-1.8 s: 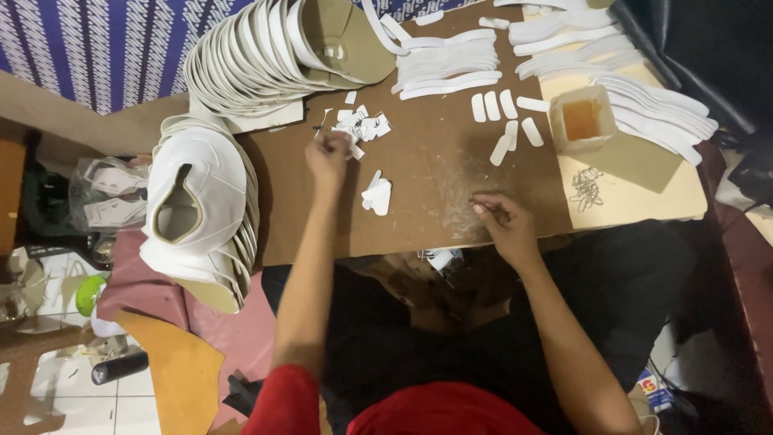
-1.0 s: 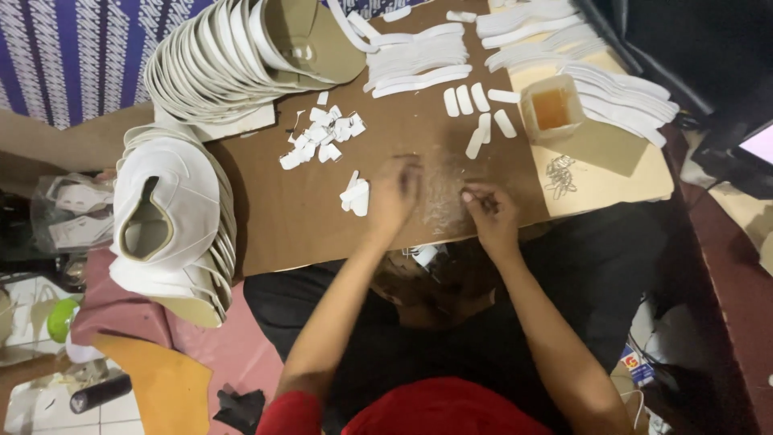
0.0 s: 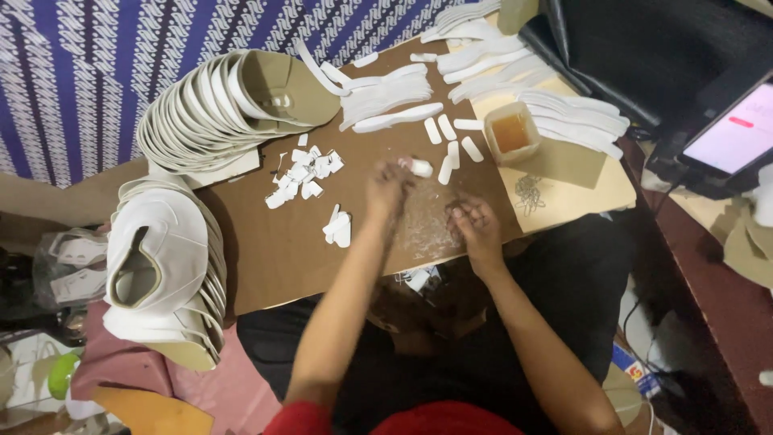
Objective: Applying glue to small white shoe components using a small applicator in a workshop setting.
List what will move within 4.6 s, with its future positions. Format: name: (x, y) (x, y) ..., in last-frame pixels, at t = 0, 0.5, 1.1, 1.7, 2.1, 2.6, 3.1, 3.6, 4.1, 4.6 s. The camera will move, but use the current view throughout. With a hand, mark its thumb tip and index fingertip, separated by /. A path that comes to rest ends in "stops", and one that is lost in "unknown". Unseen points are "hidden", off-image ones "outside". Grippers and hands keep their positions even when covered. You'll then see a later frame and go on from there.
small white strap tab: (419, 167) (572, 208) (575, 195) (480, 212) (475, 212) (461, 219) (452, 225) (437, 228) stops
small metal ring: hidden hidden hidden (461, 201) (457, 207) (445, 217) (447, 224) (442, 225) (437, 226) (431, 225)
left hand: (409, 166)/(406, 171) (503, 202)/(495, 198) (515, 204)/(506, 205) (458, 208)/(457, 196) (457, 218)/(453, 203) (447, 221)/(442, 210) (439, 221)/(437, 215) (463, 230)/(434, 219) (438, 232)/(430, 219) (435, 233)/(427, 222)
right hand: (455, 208)/(458, 200) (585, 194)/(580, 179) (573, 191)/(579, 181) (469, 209)/(477, 203) (463, 211)/(468, 203) (442, 233)/(451, 202) (445, 232)/(449, 212) (425, 244)/(432, 210) (439, 238)/(441, 210) (442, 229)/(443, 224)

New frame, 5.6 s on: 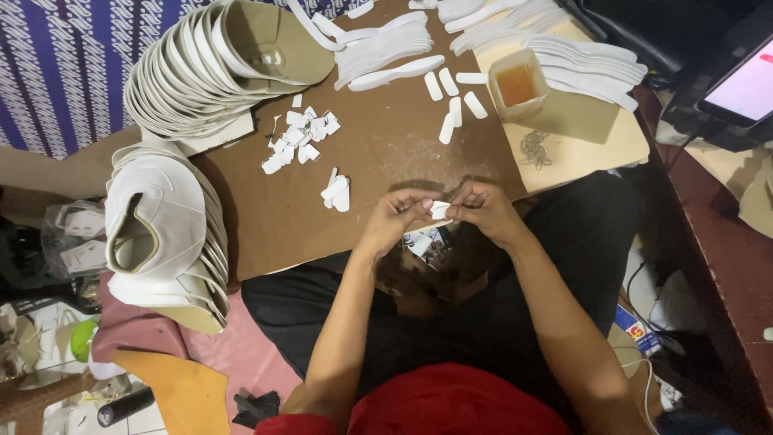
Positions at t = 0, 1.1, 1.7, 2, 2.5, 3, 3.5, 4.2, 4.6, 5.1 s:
small white strap tab: (440, 210) (439, 202) (433, 206) (433, 200) (425, 209) (422, 200) (430, 193) (430, 191) (430, 195) (426, 208)
left hand: (433, 202)/(437, 193) (438, 213)/(431, 195) (428, 209)/(416, 190) (424, 205)/(427, 182) (435, 211)/(434, 207) (429, 200)/(427, 203) stops
right hand: (445, 210)/(453, 208) (443, 204)/(453, 201) (436, 207)/(444, 207) (442, 203)/(445, 205) (437, 209)/(440, 208) (435, 206)/(441, 194) (442, 195)/(448, 182) (432, 197)/(432, 194) (431, 200)/(435, 184) (426, 211)/(433, 180)

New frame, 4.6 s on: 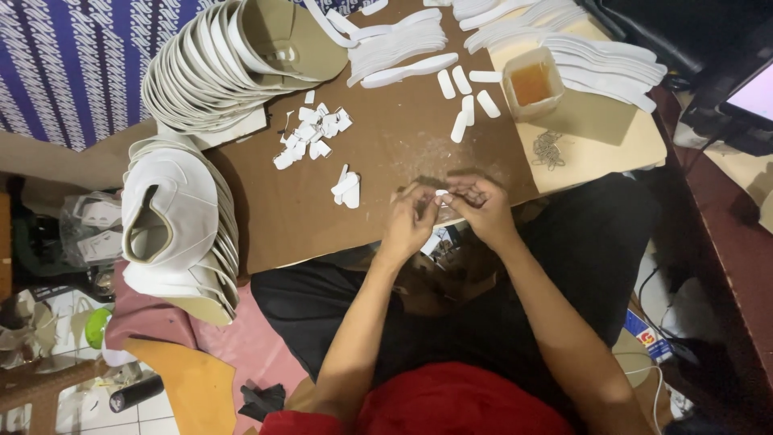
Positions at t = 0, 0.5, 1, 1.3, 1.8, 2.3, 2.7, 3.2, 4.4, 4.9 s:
left hand: (442, 202)/(439, 202) (440, 196)/(437, 199) (438, 204)/(437, 201) (435, 200)/(437, 199) (435, 196)/(438, 199) (434, 197)/(438, 197) (431, 197)/(434, 199) (421, 190)/(431, 188) (436, 204)/(437, 202) (430, 199)/(433, 197)

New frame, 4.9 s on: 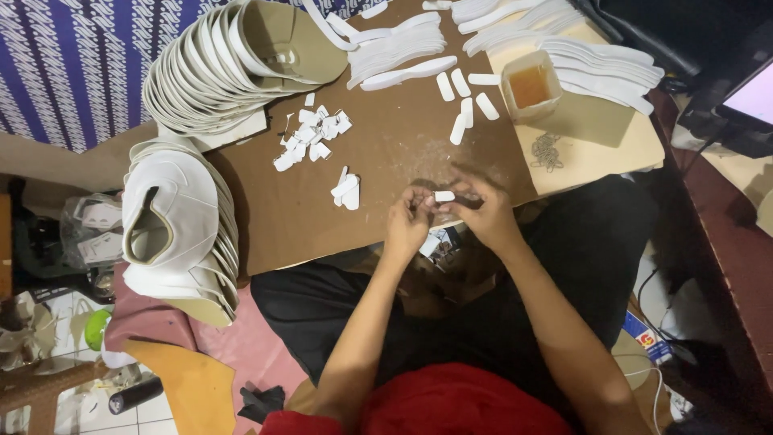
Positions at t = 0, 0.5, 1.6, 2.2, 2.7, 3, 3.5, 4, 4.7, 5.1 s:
small white strap tab: (443, 196) (439, 202) (311, 130) hidden hidden hidden hidden hidden hidden hidden
small white strap tab: (444, 86) (444, 86) (444, 86) (444, 86) (429, 95) (493, 167) (582, 174) (560, 166) (514, 172) (505, 175)
left hand: (430, 201)/(433, 199) (433, 201)/(432, 200) (321, 137)/(310, 133) (445, 99)/(440, 104) (427, 96)/(415, 95) (489, 164)/(488, 166) (539, 166)/(534, 157) (528, 160)/(529, 156) (484, 175)/(484, 162) (484, 176)/(483, 165)
right hand: (437, 209)/(449, 175) (437, 215)/(445, 197) (434, 203)/(441, 207) (430, 203)/(432, 195) (466, 175)/(465, 171) (489, 174)/(498, 167) (597, 160)/(615, 138) (548, 161)/(555, 153) (504, 171)/(509, 162) (497, 174)/(501, 165)

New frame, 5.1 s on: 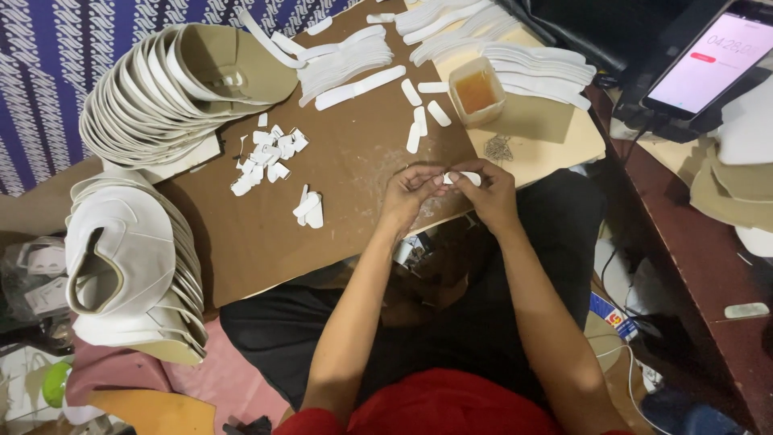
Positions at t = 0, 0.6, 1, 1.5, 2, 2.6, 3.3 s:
small white strap tab: (463, 178) (460, 181) (458, 181) (446, 185) (437, 191) (433, 191) (417, 190)
small metal ring: (443, 179) (444, 182) (442, 182) (433, 185) (433, 192) (438, 191) hidden
left hand: (443, 180)/(441, 170) (446, 188)/(443, 173) (441, 188)/(438, 172) (432, 185)/(428, 173) (424, 191)/(422, 182) (424, 190)/(422, 184) (432, 197)/(417, 181)
right hand: (455, 177)/(458, 169) (447, 181)/(453, 174) (448, 182)/(453, 175) (428, 201)/(436, 175) (426, 204)/(430, 184) (431, 201)/(430, 183) (423, 198)/(425, 185)

